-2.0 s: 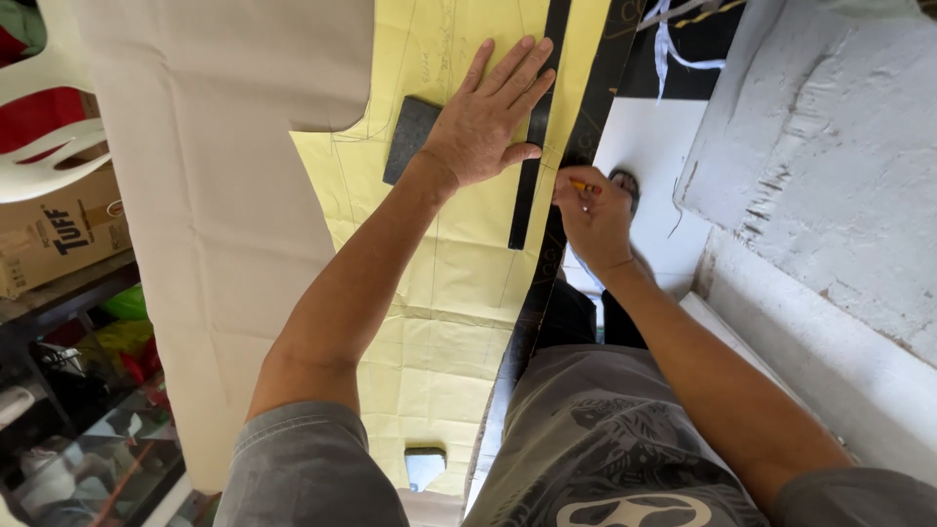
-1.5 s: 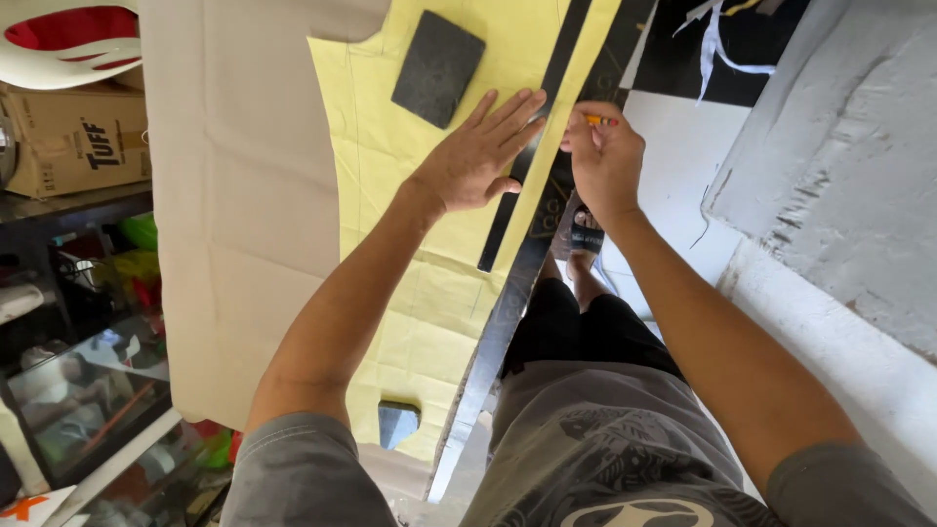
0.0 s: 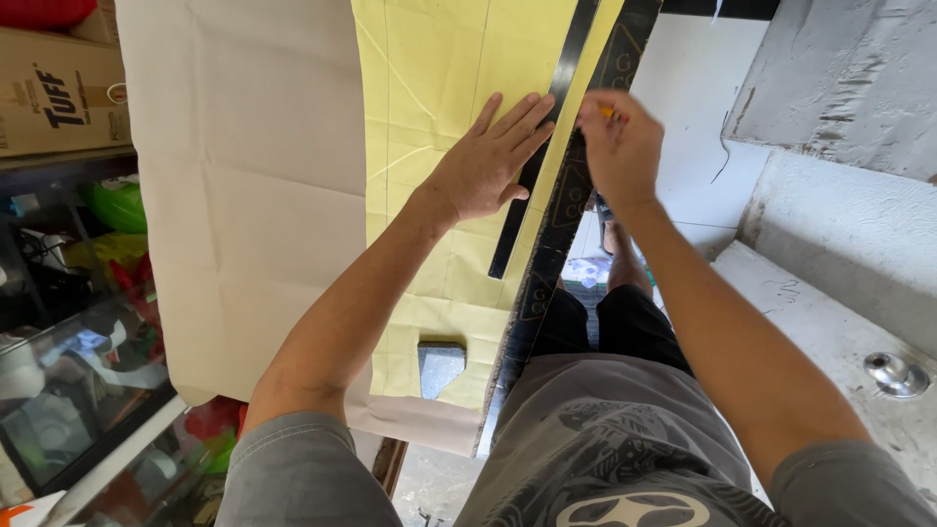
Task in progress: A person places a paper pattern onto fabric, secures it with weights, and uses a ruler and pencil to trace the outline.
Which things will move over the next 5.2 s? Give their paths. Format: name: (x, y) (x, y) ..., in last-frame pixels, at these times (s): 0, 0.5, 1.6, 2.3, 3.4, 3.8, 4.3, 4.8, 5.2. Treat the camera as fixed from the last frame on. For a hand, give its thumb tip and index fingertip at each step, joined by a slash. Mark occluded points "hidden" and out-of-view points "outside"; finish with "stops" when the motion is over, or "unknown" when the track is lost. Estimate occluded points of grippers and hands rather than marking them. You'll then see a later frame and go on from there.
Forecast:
yellow pencil: (606, 113) (564, 221) (515, 329) (479, 330) (526, 303) (500, 367) (511, 359) (493, 395) (487, 409)
black metal ruler: (543, 135) (538, 160) (496, 274) (489, 273) (494, 292) (492, 294) (477, 346) stops
tapered dark stone weight: (439, 367) (439, 367) (439, 367) (431, 346) (412, 338) stops
left hand: (527, 196)/(555, 123) (525, 217)/(552, 146) (493, 307)/(510, 254) (441, 369)/(430, 339) (485, 342)/(504, 282) (486, 344)/(503, 284) (465, 401)/(484, 350) stops
right hand: (586, 103)/(579, 99) (549, 222)/(545, 215) (502, 326)/(498, 326) (473, 338)/(473, 320) (530, 307)/(522, 295) (505, 368)/(501, 356) (513, 361)/(505, 352) (491, 399)/(488, 393) (487, 409)/(482, 406)

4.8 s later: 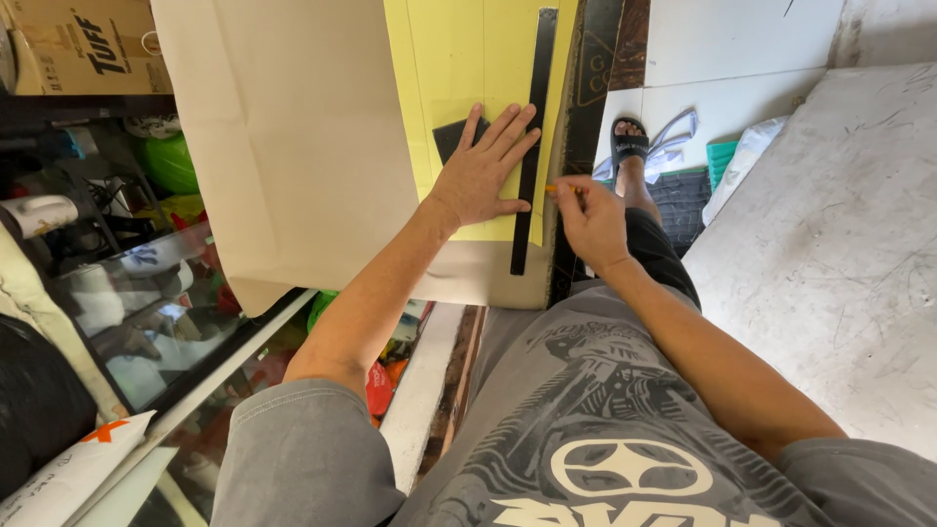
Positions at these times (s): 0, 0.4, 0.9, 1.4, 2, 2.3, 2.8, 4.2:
yellow pencil: (561, 189) (556, 210) (559, 207) (554, 244) hidden hidden hidden hidden
left hand: (530, 209)/(541, 133) (531, 210)/(540, 134) (532, 215)/(530, 136) (532, 216)/(527, 138) (553, 163)/(522, 107) (514, 47)/(451, 40) outside outside
right hand: (559, 191)/(554, 190) (556, 208)/(549, 208) (553, 205)/(548, 203) (544, 249)/(542, 241) (692, 116)/(686, 131) (710, 17)/(704, 26) outside outside

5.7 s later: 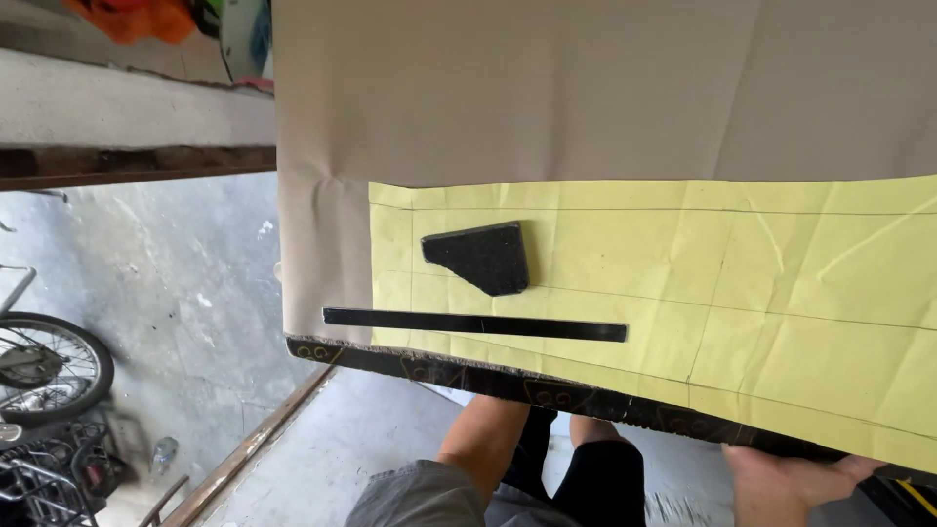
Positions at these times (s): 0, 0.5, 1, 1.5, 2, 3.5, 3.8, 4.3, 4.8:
yellow pencil: hidden hidden hidden hidden (432, 356) (383, 164) hidden hidden hidden
black metal ruler: (476, 325) (476, 325) (491, 337) (493, 231) (376, 260) (381, 237) (374, 246) (356, 318) (872, 289)
left hand: (561, 353)/(556, 336) (561, 424)/(558, 405) (472, 388)/(484, 361) (478, 300)/(474, 280) (366, 307)/(349, 234) (368, 310)/(364, 222) (359, 310)/(355, 223) (369, 360)/(320, 310) (672, 247)/(696, 190)
right hand: (889, 434)/(843, 376) (888, 476)/(815, 406) (877, 451)/(867, 446) (698, 380)/(697, 381) (441, 350)/(438, 341) (361, 170)/(361, 178) (356, 379)/(371, 398) (436, 440)/(444, 442) (887, 472)/(880, 482)

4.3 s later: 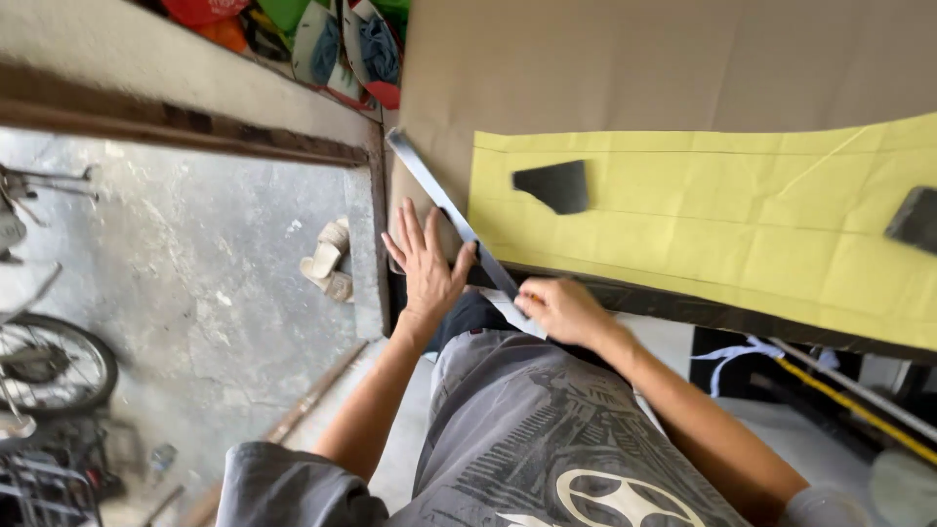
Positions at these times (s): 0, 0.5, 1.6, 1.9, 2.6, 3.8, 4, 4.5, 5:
yellow pencil: hidden hidden outside outside outside hidden hidden hidden (825, 263)
black metal ruler: (457, 220) (803, 203) (828, 215) (828, 215) (828, 215) (828, 215) (828, 215) (828, 215) (820, 211)
yellow paper pattern: (732, 212) (732, 212) (732, 212) (711, 219) (749, 218) (778, 236) stops
rectangular dark stone weight: (916, 220) (916, 220) (916, 220) (916, 220) (916, 220) outside (926, 230) outside outside
tapered dark stone weight: (555, 186) (555, 186) (555, 186) (555, 186) (555, 186) (555, 186) (567, 190) (576, 97) (566, 97)
left hand: (476, 240)/(439, 206) (676, 175)/(693, 131) (841, 182)/(867, 164) outside outside (706, 232)/(647, 207) (632, 214)/(608, 169) (628, 97)/(619, 65) (589, 104)/(590, 70)
right hand: (521, 298)/(523, 304) (818, 323)/(814, 333) outside outside outside outside outside outside (801, 272)/(825, 260)

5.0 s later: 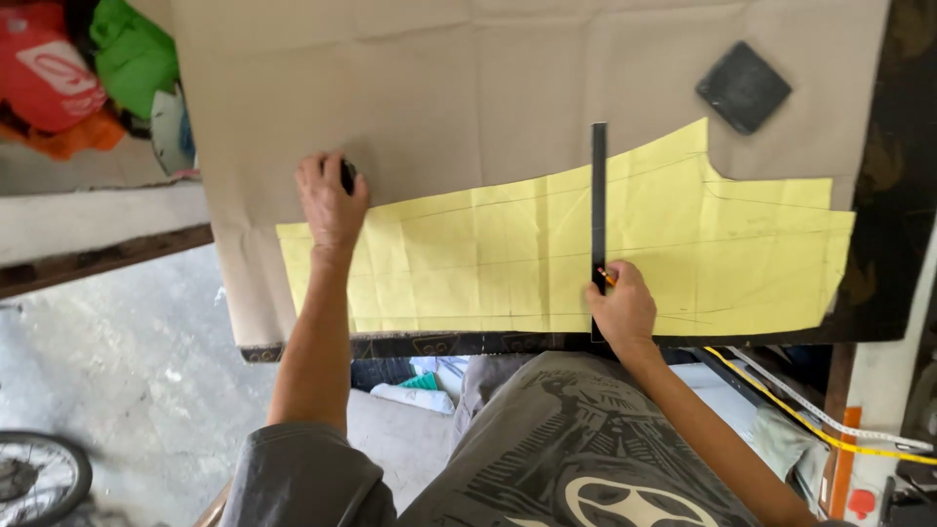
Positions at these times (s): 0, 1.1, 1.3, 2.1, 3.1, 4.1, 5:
yellow pencil: (608, 277) hidden hidden hidden (903, 377) (657, 308) (667, 314)
black metal ruler: (599, 227) (656, 274) (712, 353) (894, 295) (883, 325) stops
yellow paper pattern: (578, 256) (625, 249) (636, 239) (677, 215) outside hidden hidden
tapered dark stone weight: (343, 176) (313, 148) stops
left hand: (358, 182)/(341, 157) (636, 253)/(614, 257) (716, 223)/(696, 228) (622, 267)/(581, 262) outside (609, 311)/(622, 264) (610, 313)/(621, 265)
right hand: (589, 289)/(609, 273) (697, 341)/(694, 329) (718, 355)/(712, 346) (868, 354)/(872, 349) (924, 369)/(883, 365) (641, 301)/(637, 298) (657, 301)/(653, 299)

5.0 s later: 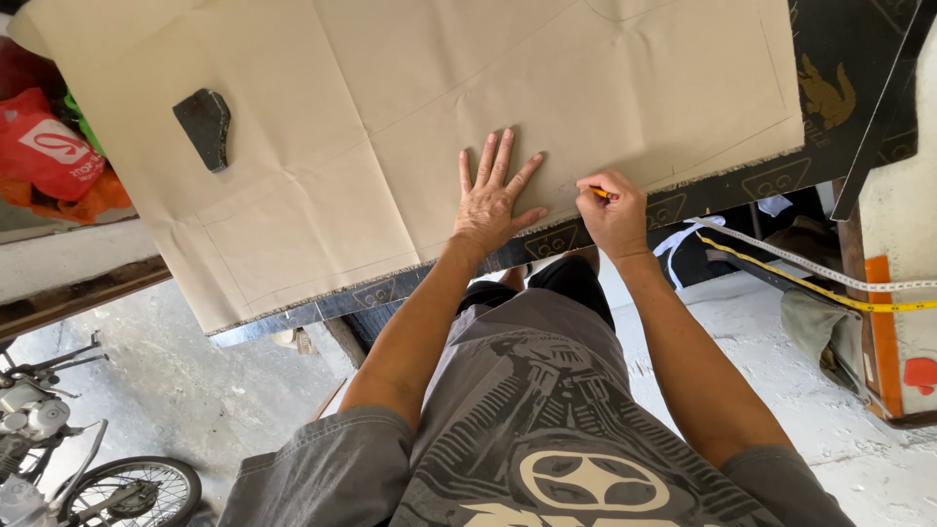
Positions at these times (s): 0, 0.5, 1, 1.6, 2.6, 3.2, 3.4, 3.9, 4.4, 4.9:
yellow pencil: (600, 193) (708, 212) (668, 193) (661, 168) (603, 191) (634, 183) (745, 180) outside outside outside
beige fabric sheet: (417, 124) (417, 124) (431, 129) (428, 124) (391, 132) (377, 138) (409, 71) outside outside (403, 85)
left hand: (546, 212)/(542, 154) (602, 208)/(595, 202) (604, 195)/(598, 196) (610, 202)/(606, 192) (581, 141)/(583, 141) (592, 170)/(587, 144) (590, 166)/(584, 144) (593, 168)/(589, 150) (588, 167)/(584, 147) (594, 146)/(598, 144)
right hand: (587, 182)/(579, 180) (694, 200)/(676, 202) (658, 188)/(661, 175) (658, 169)/(660, 160) (596, 187)/(589, 182) (629, 179)/(620, 181) (761, 165)/(737, 181) (926, 201)/outside (917, 402)/(933, 397) unknown

